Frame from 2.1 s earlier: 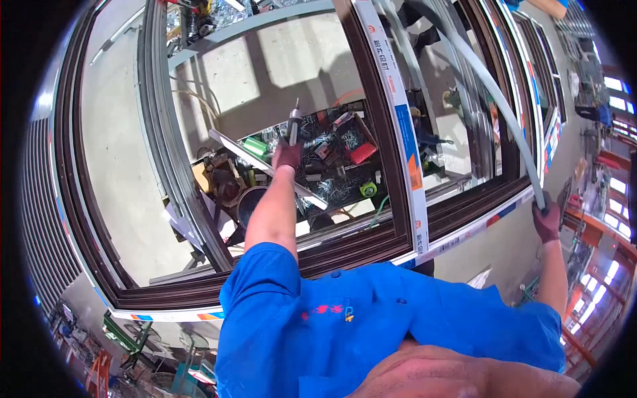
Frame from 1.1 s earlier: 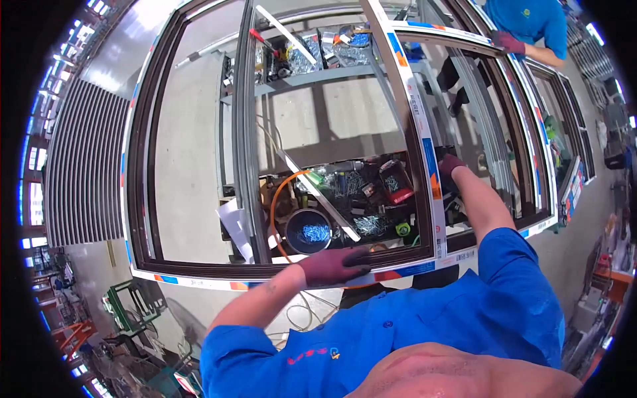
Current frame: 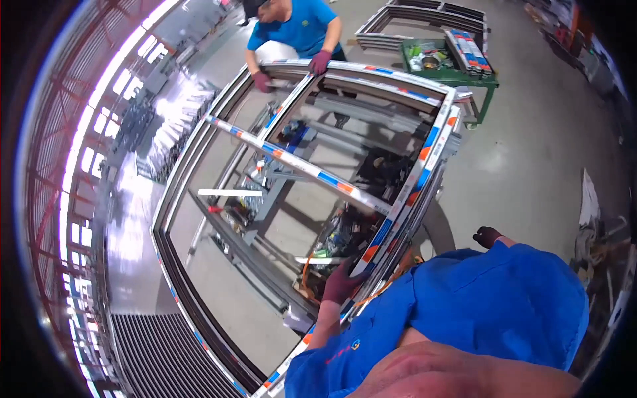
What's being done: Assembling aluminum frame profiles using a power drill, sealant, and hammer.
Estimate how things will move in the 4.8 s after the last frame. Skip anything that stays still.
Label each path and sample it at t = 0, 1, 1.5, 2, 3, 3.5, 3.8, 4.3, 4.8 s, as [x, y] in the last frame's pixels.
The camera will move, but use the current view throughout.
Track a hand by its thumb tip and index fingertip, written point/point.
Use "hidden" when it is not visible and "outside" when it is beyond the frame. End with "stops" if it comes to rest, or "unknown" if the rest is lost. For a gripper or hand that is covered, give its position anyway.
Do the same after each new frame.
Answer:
window frame with crossbars: [294, 194] [355, 124] [438, 58] [463, 17] outside outside outside [453, 3] [450, 9]
left hand: [368, 274]/[353, 258] [367, 256]/[346, 250] [474, 141]/[457, 138] [499, 66]/[488, 65] [494, 32]/[487, 31] [489, 16]/[484, 16] [485, 14]/[481, 15] [480, 24]/[478, 25] [484, 33]/[482, 35]
right hand: [475, 237]/[479, 233] [532, 285]/[529, 286] [562, 226]/[560, 226] [559, 235]/[561, 234] [554, 77]/[553, 79] [574, 86]/[573, 87] [550, 37]/[550, 41] [552, 46]/[554, 50] [540, 25]/[541, 28]

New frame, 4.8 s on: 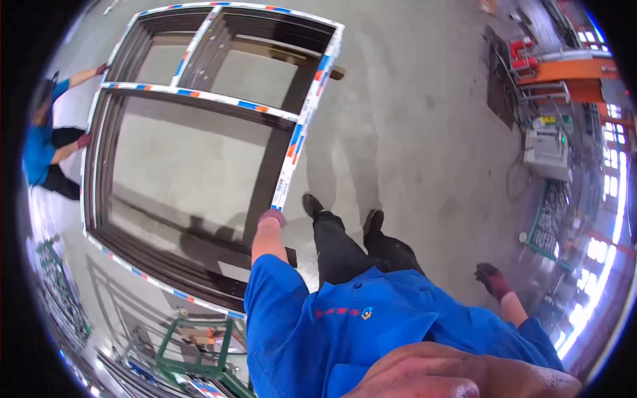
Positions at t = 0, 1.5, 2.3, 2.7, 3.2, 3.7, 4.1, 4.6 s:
window frame with crossbars: [194, 134] [154, 194] stops
open rectangular aluminum frame: [130, 346] [130, 346] [130, 346] [130, 346] [130, 346] [130, 346] [130, 346] outside
left hand: [280, 219]/[277, 218] [435, 383]/[434, 378] outside outside outside outside outside outside
right hand: [480, 270]/[477, 268] [362, 344]/[357, 342] outside/[299, 395] outside outside/[277, 394] outside outside outside

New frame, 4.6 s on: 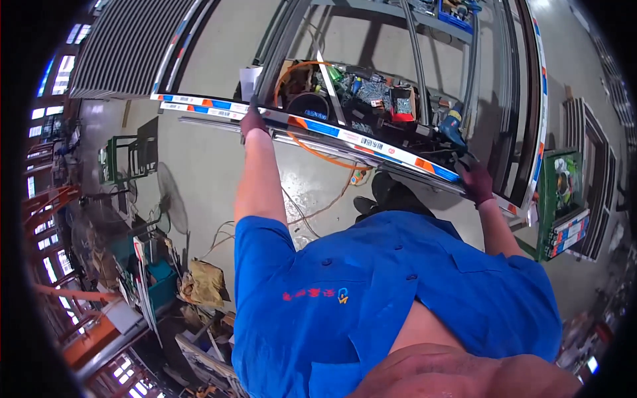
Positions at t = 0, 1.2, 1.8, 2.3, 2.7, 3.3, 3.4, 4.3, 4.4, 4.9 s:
open rectangular aluminum frame: [363, 65] [339, 62] [385, 39] [417, 58] stops
white profile strip: [330, 90] [352, 97] [450, 65] [520, 166] [442, 167] [432, 168] [436, 169] [428, 173] stops
left hand: [260, 100]/[259, 108] [256, 107]/[259, 112] [258, 95]/[243, 109] [446, 156]/[441, 140] [386, 151]/[387, 137] [389, 147]/[383, 145] [400, 153]/[392, 149] [346, 113]/[341, 106] [325, 109]/[317, 105] [321, 105]/[312, 105]
right hand: [457, 166]/[467, 162] [375, 134]/[377, 129] [477, 149]/[485, 142] [465, 168]/[462, 160] [490, 190]/[498, 175] [478, 198]/[485, 185] [478, 200]/[489, 185] [473, 190]/[479, 178] [456, 178]/[459, 168] [393, 139]/[397, 139]

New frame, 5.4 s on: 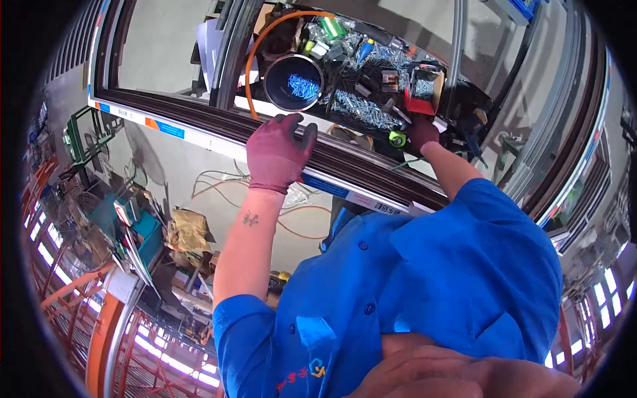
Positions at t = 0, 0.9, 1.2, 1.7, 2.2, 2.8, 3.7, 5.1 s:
yellow-faced hammer: hidden [386, 79] [410, 111] [471, 205] [474, 219] [469, 206] [440, 196] [428, 146]
small metal block: hidden [373, 108] [388, 161] [398, 177] [402, 172] [402, 183] [403, 187] hidden
left hand: [313, 128]/[299, 119] [318, 130]/[301, 114] [370, 174]/[367, 110] [404, 172]/[412, 152] [397, 180]/[404, 159] [401, 202]/[409, 172] [402, 207]/[410, 171] [394, 157]/[389, 130]
right hand: [410, 127]/[412, 119] [385, 97]/[392, 88] [402, 138]/[406, 117] [466, 219]/[462, 201] [467, 249]/[463, 233] [473, 237]/[468, 219] [463, 212]/[450, 197] [427, 163]/[426, 157]

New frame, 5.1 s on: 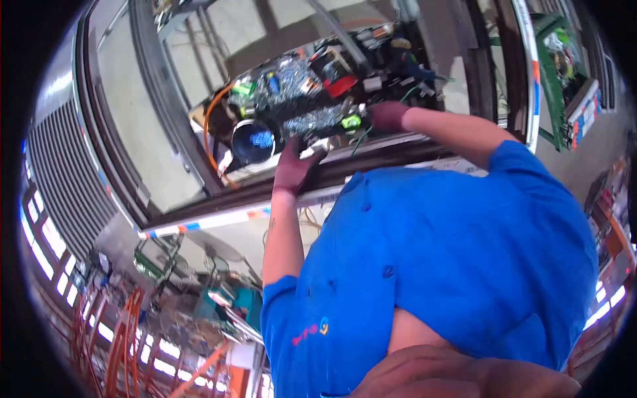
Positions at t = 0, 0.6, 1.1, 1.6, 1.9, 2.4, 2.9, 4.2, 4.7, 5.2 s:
open rectangular aluminum frame: [299, 70] [299, 70] [299, 70] [299, 70] [299, 70] [299, 70] [299, 70] [225, 47] [250, 47] [315, 138]
blue power drill: [408, 62] [394, 54] [396, 50] [402, 71] [376, 112] [362, 146] [352, 148] [302, 168] [282, 115] [302, 103]
left hand: [321, 152]/[307, 135] [279, 174]/[258, 167] [270, 172]/[259, 170] [327, 217]/[332, 219] [320, 215]/[323, 215] [315, 224]/[317, 220] [328, 232]/[330, 225] [212, 196]/[220, 197] [224, 207]/[229, 219] [214, 214]/[221, 214]
right hand: [374, 127]/[374, 121] [383, 53]/[394, 51] [393, 49]/[397, 45] [405, 58]/[396, 50] [390, 108]/[375, 78] [375, 148]/[369, 102] [368, 150]/[357, 109] [341, 138]/[320, 113] [315, 91]/[300, 88] [313, 71]/[317, 80]

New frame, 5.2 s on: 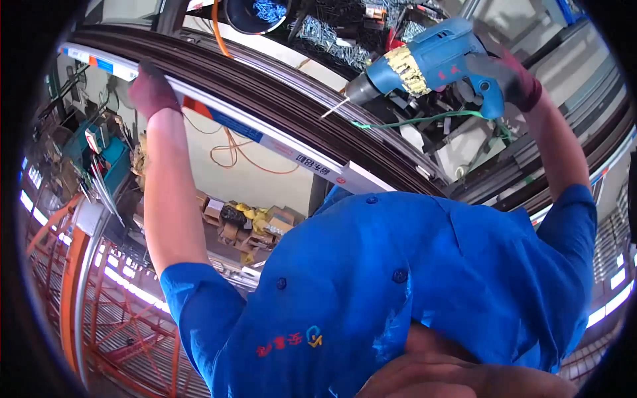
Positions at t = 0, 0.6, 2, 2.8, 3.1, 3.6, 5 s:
open rectangular aluminum frame: [338, 70] [345, 99] [344, 100] [333, 97] [335, 97] [340, 95] outside
blue power drill: [426, 62] [419, 92] [410, 92] [416, 96] [419, 97] [412, 101] [458, 76]
left hand: [143, 60]/[151, 63] [139, 65]/[146, 62] [140, 66]/[147, 62] [139, 64]/[150, 60] [134, 70]/[143, 65] [136, 68]/[144, 62] [154, 48]/[159, 46]
right hand: [470, 55]/[443, 53] [453, 99]/[430, 75] [440, 95]/[428, 62] [458, 104]/[451, 104] [458, 116]/[427, 79] [446, 115]/[415, 70] [457, 76]/[470, 73]

